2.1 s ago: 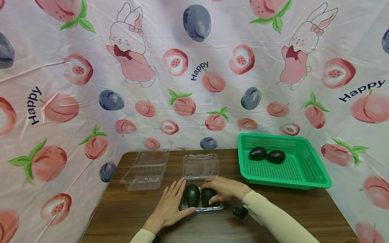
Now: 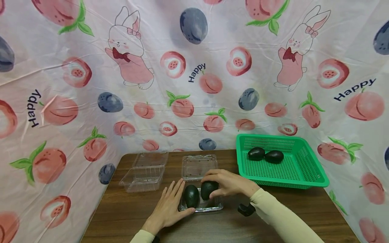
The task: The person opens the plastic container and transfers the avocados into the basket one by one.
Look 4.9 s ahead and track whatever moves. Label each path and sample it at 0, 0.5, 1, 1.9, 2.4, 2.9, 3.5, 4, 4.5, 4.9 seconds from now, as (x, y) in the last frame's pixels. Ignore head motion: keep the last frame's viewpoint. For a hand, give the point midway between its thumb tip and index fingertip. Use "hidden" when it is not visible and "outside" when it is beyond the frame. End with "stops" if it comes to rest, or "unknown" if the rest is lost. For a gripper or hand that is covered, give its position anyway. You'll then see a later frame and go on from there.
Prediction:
dark green avocado: (209, 190) (212, 185) (215, 181) (227, 173) (236, 167) (244, 162) (251, 158) stops
right hand: (198, 189) (201, 185) (205, 181) (216, 173) (226, 167) (235, 161) (240, 158) (243, 157) stops

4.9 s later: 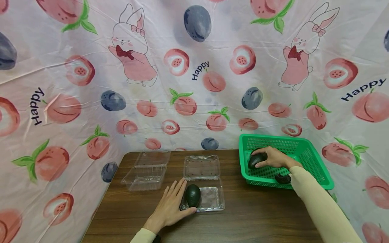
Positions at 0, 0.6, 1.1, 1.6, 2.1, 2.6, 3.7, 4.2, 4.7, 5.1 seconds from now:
right hand: (246, 160) (245, 163) (245, 164) (245, 167) (245, 167) (242, 164) (243, 153) unknown

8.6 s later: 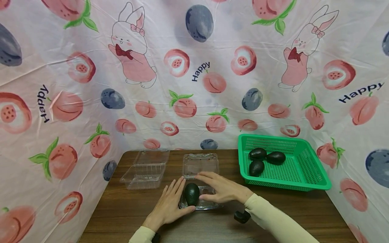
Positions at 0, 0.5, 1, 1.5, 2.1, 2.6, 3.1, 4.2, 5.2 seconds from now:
dark green avocado: (191, 194) (191, 194) (191, 194) (192, 194) (194, 195) (196, 195) (197, 196) (200, 190) (206, 183)
right hand: (190, 186) (187, 189) (183, 190) (180, 192) (181, 197) (183, 197) (184, 197) (187, 191) (193, 184)

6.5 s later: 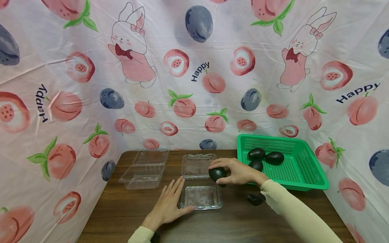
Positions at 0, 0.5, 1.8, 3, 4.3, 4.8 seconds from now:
dark green avocado: (218, 174) (225, 171) (247, 162) (261, 157) (271, 158) (272, 160)
right hand: (205, 175) (212, 171) (234, 161) (249, 157) (258, 158) (259, 160)

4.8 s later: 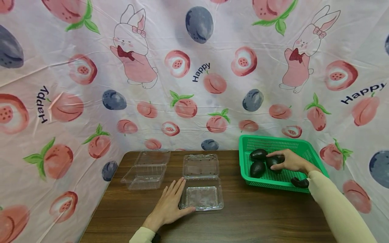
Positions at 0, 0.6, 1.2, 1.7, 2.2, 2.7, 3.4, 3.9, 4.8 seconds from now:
dark green avocado: (275, 162) (276, 164) (276, 164) (276, 166) (276, 168) (275, 169) stops

